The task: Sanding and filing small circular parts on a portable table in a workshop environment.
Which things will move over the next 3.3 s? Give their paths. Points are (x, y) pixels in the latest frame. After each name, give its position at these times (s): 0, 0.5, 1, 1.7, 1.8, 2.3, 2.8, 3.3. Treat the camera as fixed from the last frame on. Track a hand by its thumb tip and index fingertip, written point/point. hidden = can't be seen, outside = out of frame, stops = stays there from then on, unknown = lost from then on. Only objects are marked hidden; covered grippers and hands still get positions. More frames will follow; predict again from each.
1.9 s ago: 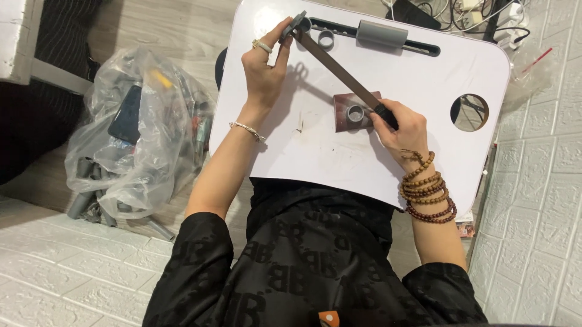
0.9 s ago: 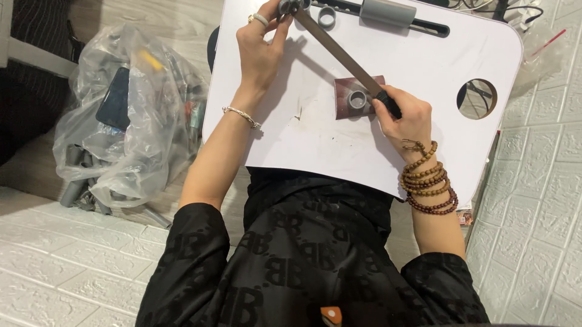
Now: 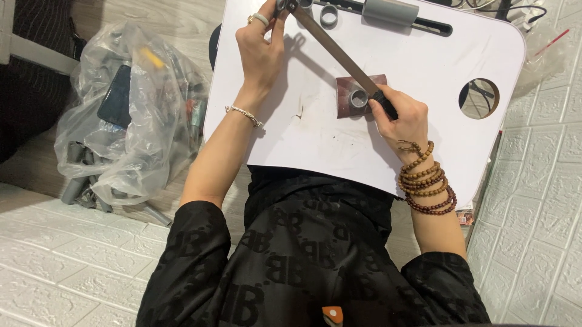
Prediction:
long flat metal file with black handle: (345, 61) (340, 59) (338, 59) (345, 59) (345, 58) (349, 57) (352, 57) (394, 72)
flower-shaped cluster of gray rings: (286, 5) (285, 3) (283, 3) (287, 4) (287, 4) (291, 6) (292, 6) (314, 27)
left hand: (284, 17)/outside (281, 14)/outside (283, 13)/outside (287, 18)/outside (288, 19)/outside (293, 21)/outside (295, 19)/outside (316, 42)/(312, 4)
right hand: (373, 102)/(375, 86) (369, 102)/(372, 86) (367, 101)/(372, 84) (374, 99)/(379, 83) (375, 99)/(381, 83) (379, 97)/(384, 81) (381, 98)/(388, 83) (446, 89)/(451, 64)

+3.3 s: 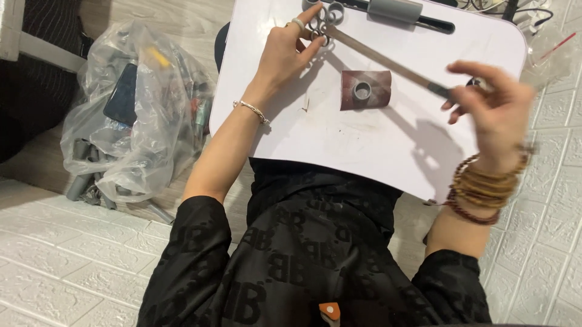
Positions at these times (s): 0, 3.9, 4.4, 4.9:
long flat metal file with black handle: (402, 71) hidden hidden (366, 22)
flower-shaped cluster of gray rings: (322, 25) (350, 62) stops
left hand: (324, 40)/(321, 2) (345, 57)/(345, 55) (347, 59)/(348, 53) (348, 62)/(346, 56)

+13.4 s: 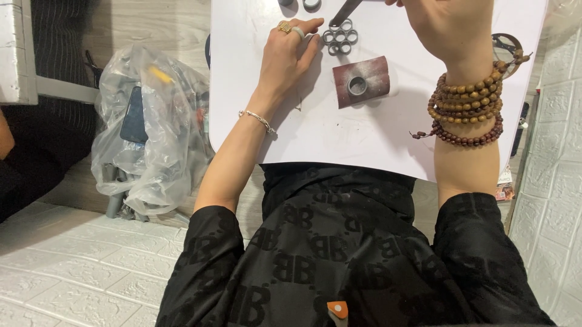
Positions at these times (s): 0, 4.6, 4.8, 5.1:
left hand: (317, 40)/(323, 23) (294, 31)/outside stops

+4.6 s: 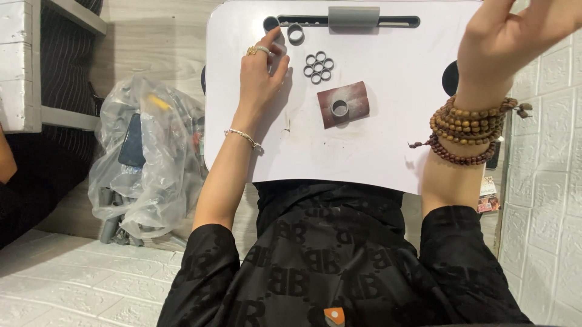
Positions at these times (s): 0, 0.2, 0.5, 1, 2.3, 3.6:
long flat metal file with black handle: hidden outside outside (357, 2) (345, 8) (345, 6)
left hand: (285, 59)/(279, 29) (284, 58)/(278, 28) (283, 59)/(277, 27) (285, 55)/(275, 23) (290, 53)/(289, 41) (288, 55)/(290, 51)

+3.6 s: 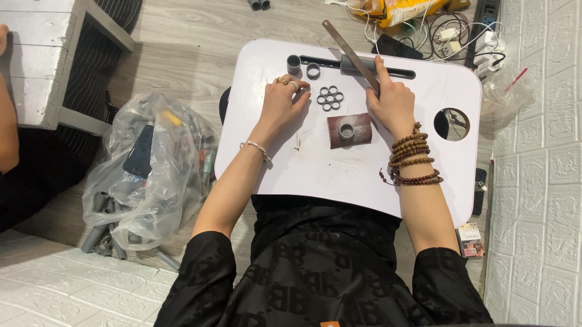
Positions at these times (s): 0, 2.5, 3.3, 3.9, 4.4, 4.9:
long flat metal file with black handle: (358, 64) (378, 78) (394, 88) (398, 103) stops
gray plastic pipe ring: (346, 131) (346, 131) (346, 131) (351, 112) stops
left hand: (309, 95)/(310, 92) (329, 98)/(333, 94) (344, 97)/(345, 88) (349, 126)/(349, 105) (356, 119)/(356, 99) (352, 121)/(351, 98)
right hand: (371, 89)/(379, 56) (399, 104)/(390, 85) (407, 107)/(402, 93) (348, 122)/(351, 106) (354, 116)/(348, 95) (350, 115)/(357, 102)

